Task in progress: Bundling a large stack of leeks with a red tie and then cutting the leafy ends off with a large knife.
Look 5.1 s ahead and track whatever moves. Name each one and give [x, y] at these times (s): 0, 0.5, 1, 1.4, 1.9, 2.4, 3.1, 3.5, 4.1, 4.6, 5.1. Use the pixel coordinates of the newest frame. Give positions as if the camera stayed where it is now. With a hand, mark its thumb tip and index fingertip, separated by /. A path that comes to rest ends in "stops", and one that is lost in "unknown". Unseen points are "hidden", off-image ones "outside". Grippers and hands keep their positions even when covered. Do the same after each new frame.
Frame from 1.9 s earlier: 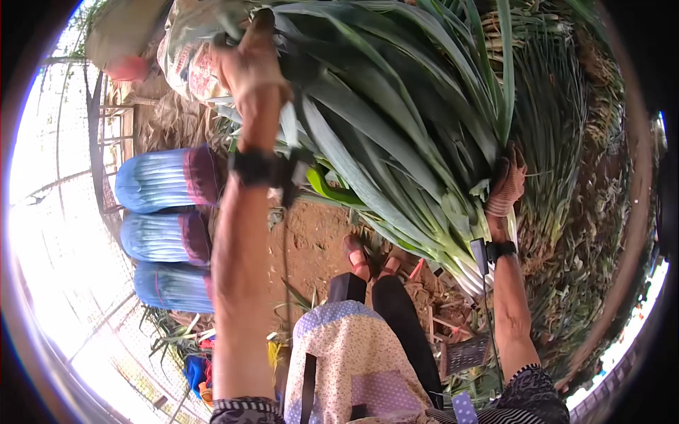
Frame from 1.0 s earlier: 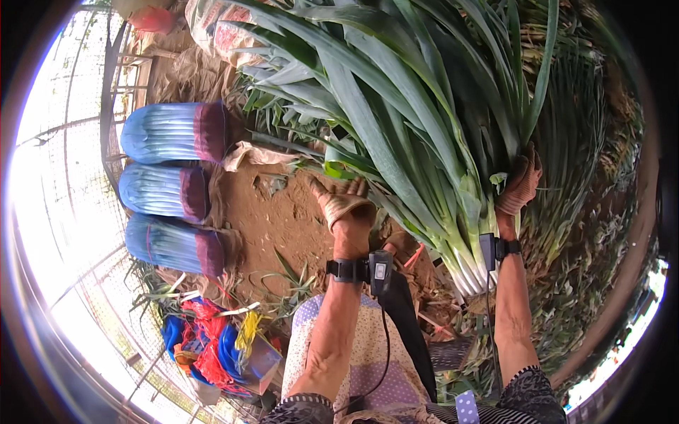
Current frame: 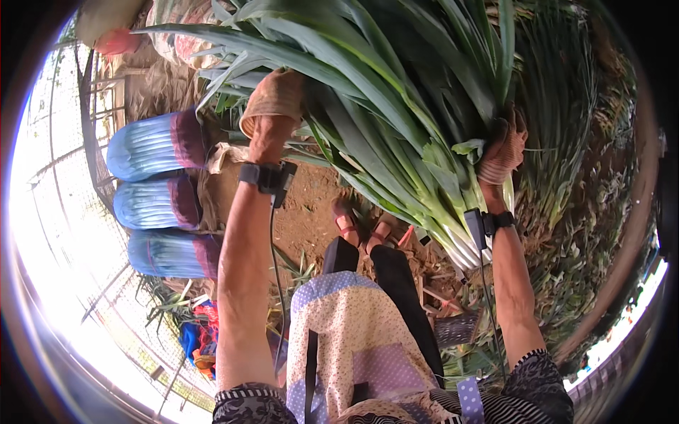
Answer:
large stack of leeks: [403, 111] [382, 121] [405, 115] [394, 101] [408, 118] [464, 120] [469, 118] [456, 119] [456, 113] [437, 79] [433, 83]
left hand: [293, 101]/[290, 90] [276, 115]/[281, 72] [278, 79]/[285, 83] [230, 91]/[236, 93] [250, 106]/[251, 105] [246, 143]/[250, 132] [476, 76]/[471, 53] [467, 41]/[447, 21] [410, 25]/[420, 24] [394, 36]/[401, 29] [380, 48]/[382, 35]
right hand: [500, 121]/[508, 102] [488, 121]/[498, 104] [489, 128]/[504, 113] [468, 115]/[490, 96] [459, 126]/[483, 106] [455, 129]/[477, 109] [453, 128]/[475, 108] [461, 120]/[481, 104] [488, 99]/[497, 100] [471, 109]/[481, 104] [454, 104]/[468, 99]

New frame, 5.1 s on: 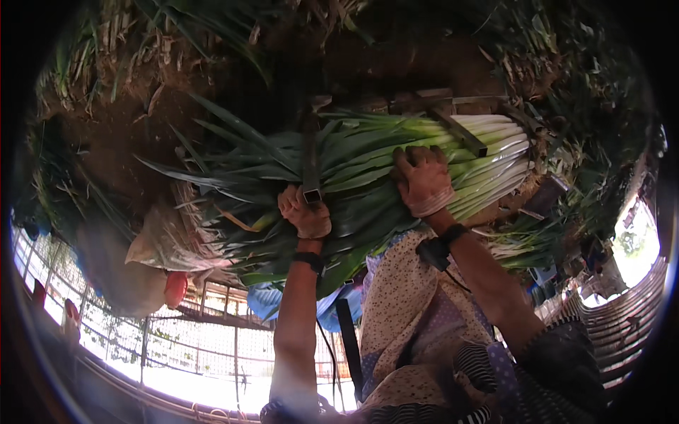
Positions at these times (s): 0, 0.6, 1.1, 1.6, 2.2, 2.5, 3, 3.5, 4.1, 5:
large stack of leeks: [366, 175] [368, 179] [360, 173] [359, 180] [377, 186] [392, 178] [420, 172] [413, 177] [425, 181] [424, 167]
left hand: [314, 192]/[302, 185] [309, 177]/[299, 178] [350, 258]/[308, 248] [311, 241]/[281, 221] [352, 224]/[313, 220] [346, 211]/[316, 198] [340, 216]/[312, 204] [330, 206]/[300, 193] [322, 207]/[296, 193] [271, 187]/[259, 186]
right hand: [395, 175]/[397, 152] [393, 165]/[395, 146] [401, 159]/[404, 140] [397, 159]/[399, 141] [383, 167]/[387, 147] [390, 165]/[395, 147] [418, 156]/[423, 150] [416, 150]/[423, 143] [397, 201]/[405, 185] [405, 240]/[393, 225]

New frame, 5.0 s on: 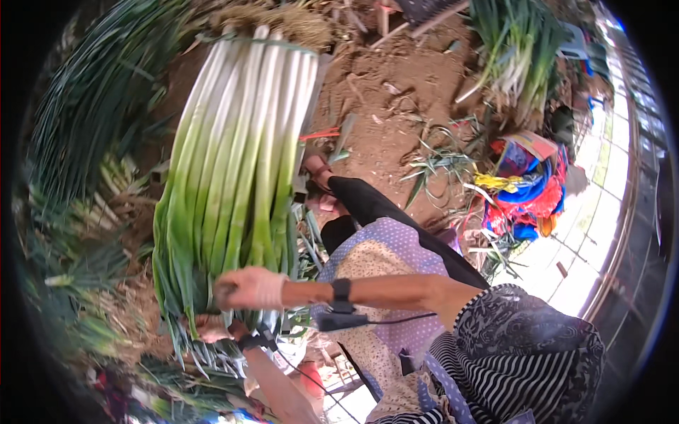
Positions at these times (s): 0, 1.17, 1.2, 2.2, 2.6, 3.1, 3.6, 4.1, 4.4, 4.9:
large stack of leeks: [233, 191] [259, 175] stops
blue mesh bag with red drawstring: hidden hidden hidden hidden hidden [485, 215] [480, 214] [508, 209] [522, 209] [526, 211]
left hand: [185, 320]/[187, 322] [291, 291]/[279, 286] [309, 278]/[298, 271] [364, 194]/[354, 197] [399, 204]/[394, 215] [432, 230]/[425, 242] [413, 232]/[410, 236] [452, 224]/[439, 228] [488, 229]/[473, 235] [467, 261]/[460, 255]
right hand: [224, 300]/[220, 290] [460, 232]/[458, 231] [460, 232]/[457, 231] [435, 288]/[433, 290] [453, 263]/[450, 265] [460, 231]/[461, 231] [450, 220]/[453, 220] [459, 246]/[458, 243] [462, 283]/[456, 276] [447, 285]/[442, 281]

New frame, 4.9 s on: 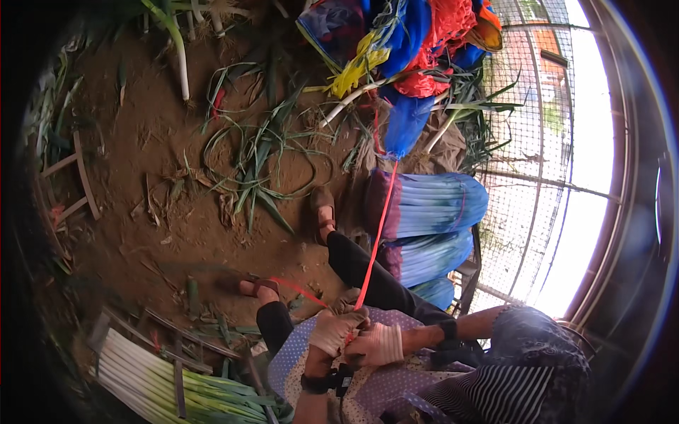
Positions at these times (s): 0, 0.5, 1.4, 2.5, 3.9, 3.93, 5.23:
blue mesh bag with red drawstring: [405, 122] [463, 102] [417, 143] [237, 330] [244, 295] [243, 293] [257, 293]
left hand: [363, 313]/[357, 296] [430, 337]/[433, 323] [347, 239]/[338, 234] [285, 385]/[285, 384] [285, 371]/[291, 367] [283, 371]/[291, 367] [291, 358]/[285, 362]
right hand: [354, 363]/[349, 356] [425, 169]/[404, 186] [410, 220]/[399, 205] [356, 109]/[353, 103] [286, 162]/[295, 140] [280, 164]/[291, 139] [333, 152]/[325, 143]

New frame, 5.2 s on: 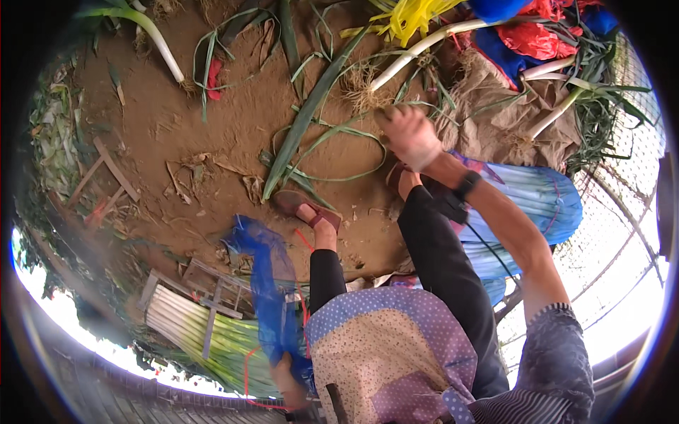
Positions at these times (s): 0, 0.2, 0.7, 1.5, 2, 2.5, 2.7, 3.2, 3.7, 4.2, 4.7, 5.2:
blue mesh bag with red drawstring: [271, 286] [274, 278] [282, 278] [274, 282] [238, 283] [175, 103] outside [268, 17] stops
long thin green leaf strip: [355, 143] [358, 128] [375, 158] [377, 179] [636, 218] [569, 223] [516, 226] [499, 197] [410, 188] hidden hidden hidden
left hand: [284, 351]/[283, 347] [288, 348]/[287, 345] [290, 343]/[290, 336] [288, 347]/[286, 342] [225, 320]/[233, 313] [69, 74]/[144, 42] outside [537, 260]/[529, 265] [308, 191]/[288, 186] [93, 162]/[90, 169] [277, 167]/[280, 188] [404, 151]/[398, 193]
right hand: [391, 131]/[381, 116] [380, 117]/[378, 105] [390, 166]/[389, 152] [426, 157]/[432, 152] [620, 213]/[620, 201] [572, 238]/[573, 226] [553, 249]/[550, 239] [532, 254]/[531, 236] [499, 271]/[499, 258] [531, 231]/[531, 228] [547, 159]/[546, 166] [584, 92]/[582, 91]

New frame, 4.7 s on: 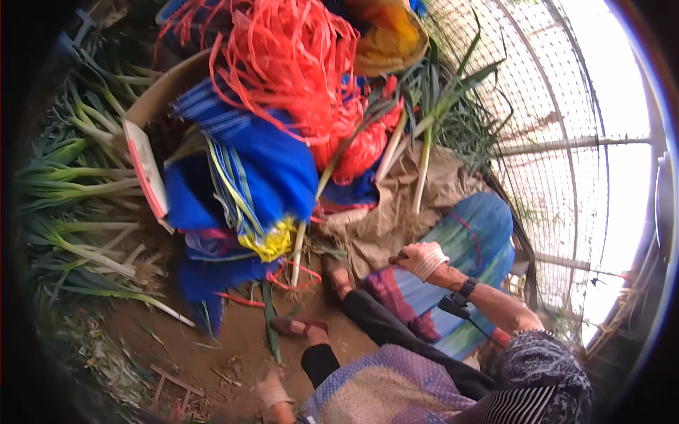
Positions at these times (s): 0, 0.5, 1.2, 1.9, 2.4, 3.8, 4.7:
red plastic tie: hidden hidden [323, 135] [296, 154] [339, 193] [356, 329] [363, 351]
left hand: [269, 363]/[277, 369] [309, 333]/[318, 350] [311, 320]/[316, 325] [313, 270]/[314, 274] [358, 197]/[353, 189] [388, 359]/[398, 349] outside
right hand: [394, 263]/[404, 259] [397, 177]/[400, 169] [333, 121]/[334, 121] [310, 167]/[309, 160] [355, 220]/[355, 211] [421, 365]/[418, 356] [335, 351]/[348, 351]

